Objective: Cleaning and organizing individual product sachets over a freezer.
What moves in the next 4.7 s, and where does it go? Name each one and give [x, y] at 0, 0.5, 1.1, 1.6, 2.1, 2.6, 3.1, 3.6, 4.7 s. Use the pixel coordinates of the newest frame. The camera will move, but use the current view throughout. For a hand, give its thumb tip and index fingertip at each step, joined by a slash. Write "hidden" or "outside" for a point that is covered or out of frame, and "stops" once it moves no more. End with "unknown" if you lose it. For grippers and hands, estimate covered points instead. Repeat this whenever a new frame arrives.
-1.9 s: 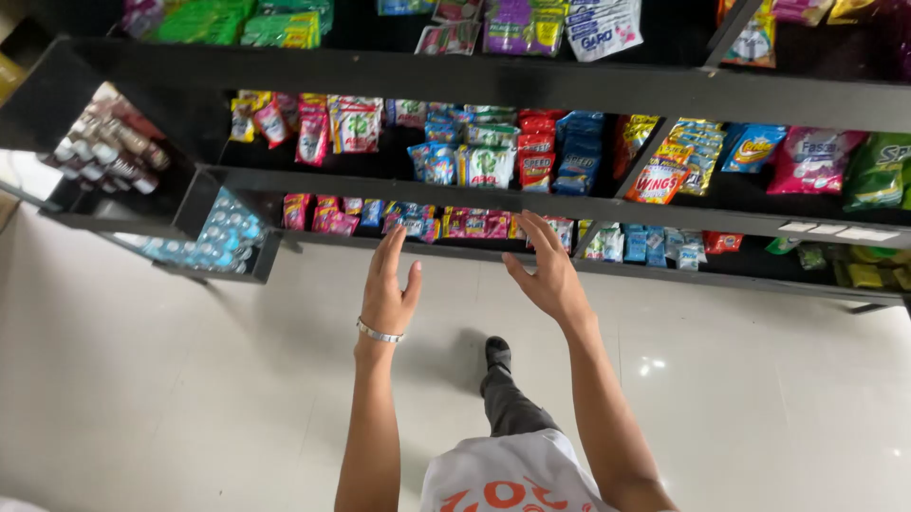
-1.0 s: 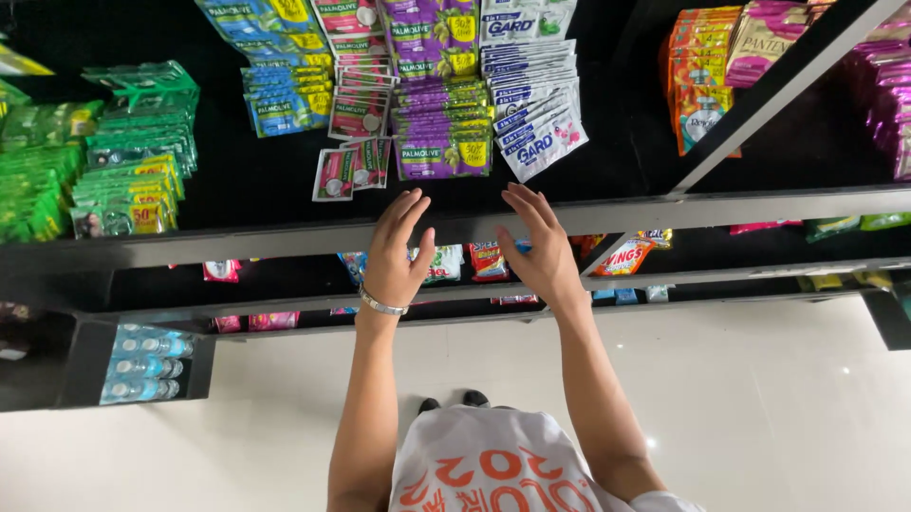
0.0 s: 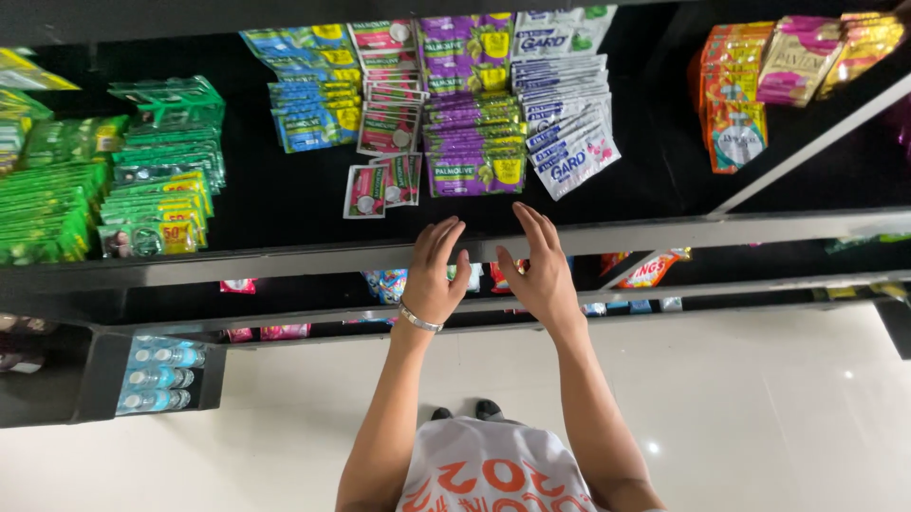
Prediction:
stack of pink Palmolive sachets: [387, 135] [387, 135] [504, 211] [493, 199] [460, 180] [425, 139] [403, 152] [443, 159] [458, 126]
left hand: [465, 253]/[461, 223] [447, 251]/[445, 219] [492, 255]/[496, 204] [503, 262]/[498, 198] [472, 244]/[452, 163] [451, 181]/[412, 125] [426, 170]/[423, 124] [441, 165]/[456, 133] [463, 139]/[440, 74]
right hand: [500, 249]/[519, 203] [497, 271]/[512, 219] [523, 229]/[537, 231] [528, 220]/[536, 220] [483, 200]/[490, 194] [423, 164]/[436, 139] [433, 163]/[422, 134] [454, 136]/[458, 106] [444, 76]/[467, 78]

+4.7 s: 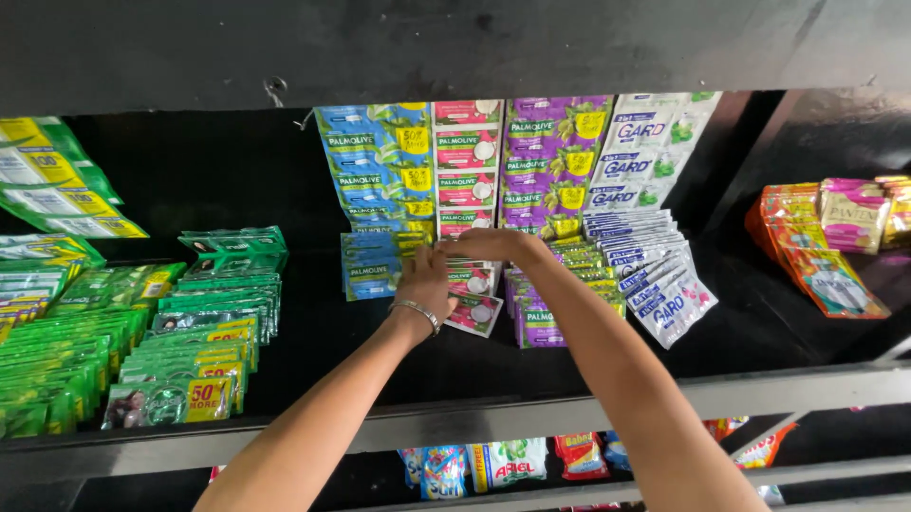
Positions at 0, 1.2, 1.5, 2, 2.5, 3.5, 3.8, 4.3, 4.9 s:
stack of pink Palmolive sachets: [470, 286] hidden hidden outside outside outside outside outside outside

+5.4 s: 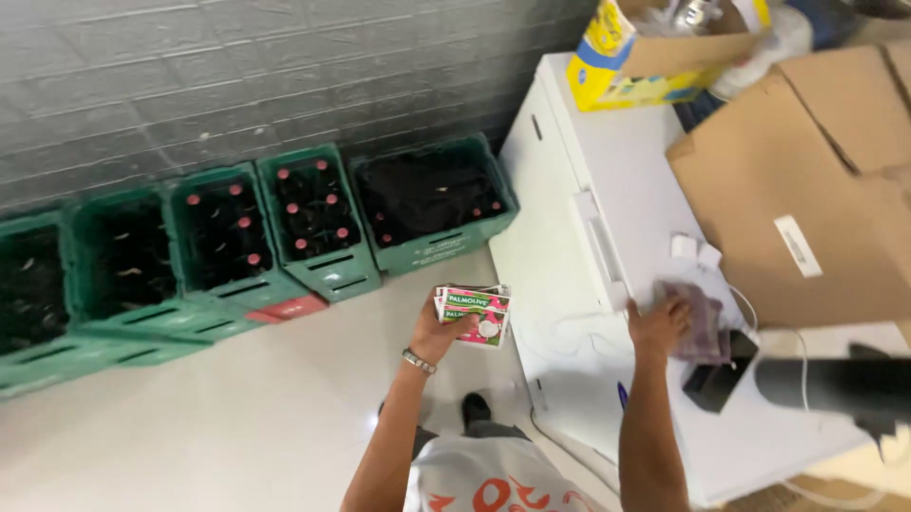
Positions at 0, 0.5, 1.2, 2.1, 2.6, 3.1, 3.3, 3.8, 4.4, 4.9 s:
stack of pink Palmolive sachets: [474, 314] [343, 353] outside outside outside outside outside hidden outside outside
purple and white striped cloth: [695, 321] [580, 273] outside outside outside hidden hidden hidden hidden hidden
left hand: [476, 318]/[463, 293] [341, 364]/[313, 345] outside outside outside outside outside unknown
right hand: [628, 298]/[680, 289] [605, 257]/[613, 235] outside outside outside outside outside unknown

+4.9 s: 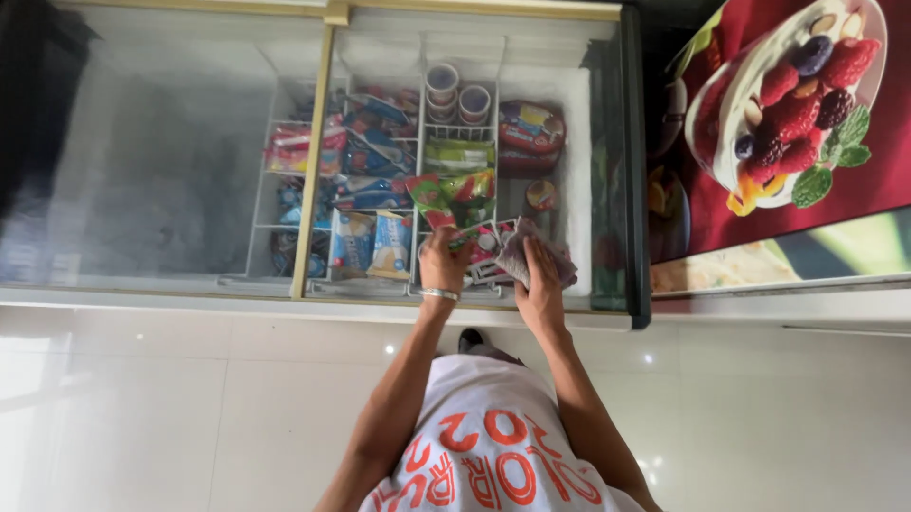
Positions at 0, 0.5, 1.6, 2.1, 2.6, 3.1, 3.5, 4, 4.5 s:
stack of pink Palmolive sachets: [484, 249] [506, 244] stops
purple and white striped cloth: [538, 257] [441, 188] [360, 197] [341, 194] [343, 218] [434, 229] [559, 222] [489, 202] [438, 205]
single pink Palmolive sachet: hidden hidden hidden hidden [352, 247] [359, 232] [373, 237] stops
single pink Palmolive sachet: hidden hidden hidden hidden hidden hidden [492, 239] [462, 202] hidden
left hand: [470, 240]/[452, 231] [401, 240]/[431, 198] [322, 231]/[339, 206] [305, 239]/[335, 208] [325, 235]/[348, 213] [386, 240]/[363, 205] [498, 240]/[490, 222] [464, 217]/[470, 205] [409, 220]/[419, 190]
right hand: [519, 279]/[528, 239] [425, 238]/[428, 200] [356, 228]/[345, 213] [335, 228]/[337, 195] [343, 247]/[344, 214] [466, 227]/[449, 214] [592, 230]/[580, 209] [485, 240]/[499, 185] [438, 236]/[424, 214]

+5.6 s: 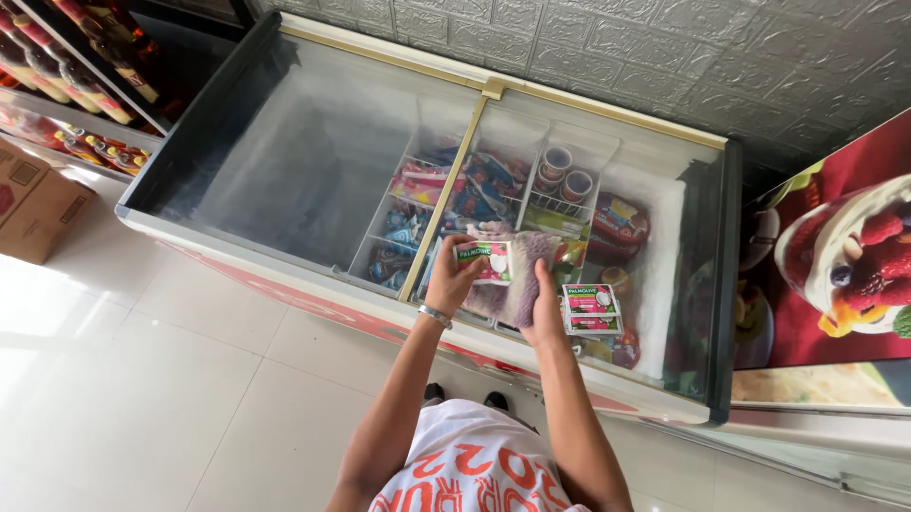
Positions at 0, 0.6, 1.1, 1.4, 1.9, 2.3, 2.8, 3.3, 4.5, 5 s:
purple and white striped cloth: [515, 277] [515, 251] [538, 246] [530, 269] [531, 273] [532, 247] [530, 257] [568, 266] [653, 292] [619, 239]
single pink Palmolive sachet: [483, 260] [501, 270] [517, 278] [500, 269] [509, 261] [504, 273] [499, 285] [477, 259] [498, 274] [498, 274]
left hand: [488, 263]/[480, 244] [491, 265]/[493, 242] [528, 289]/[519, 248] [515, 265]/[510, 249] [514, 264]/[503, 231] [503, 272]/[513, 253] [503, 296]/[511, 276] [482, 254]/[469, 235] [626, 289]/[626, 293] [621, 274]/[607, 243]
right hand: [543, 261]/[520, 251] [520, 262]/[510, 254] [537, 260]/[531, 239] [557, 261]/[530, 249] [538, 286]/[526, 264] [531, 258]/[527, 246] [525, 263]/[537, 238] [597, 271]/[590, 265] [642, 307]/[646, 289] [618, 259]/[607, 241]

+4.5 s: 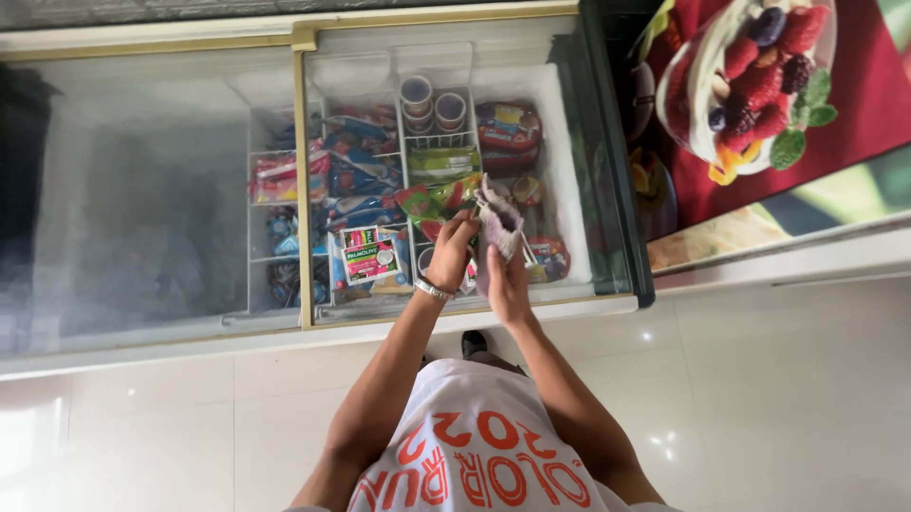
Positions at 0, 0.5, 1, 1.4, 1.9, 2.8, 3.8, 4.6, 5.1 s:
purple and white striped cloth: [498, 226] [440, 190] [478, 180] [542, 254] [633, 359] outside [639, 468] [515, 289] [420, 259]
single pink Palmolive sachet: [471, 228] [455, 225] [435, 221] [516, 236] [607, 365] hidden [630, 471] [440, 341] [353, 281]
left hand: [478, 230]/[483, 230] [440, 241]/[425, 204] [441, 226]/[447, 203] [522, 238]/[527, 207] [596, 385]/[620, 358] outside [635, 486]/[664, 447] [479, 336]/[490, 295] [374, 283]/[339, 242]
right hand: [492, 249]/[493, 224] [445, 214]/[434, 194] [493, 175]/[462, 172] [542, 264]/[540, 237] [621, 369]/[608, 348] outside/[673, 502] [641, 493]/[633, 454] [501, 308]/[497, 289] [446, 257]/[436, 243]

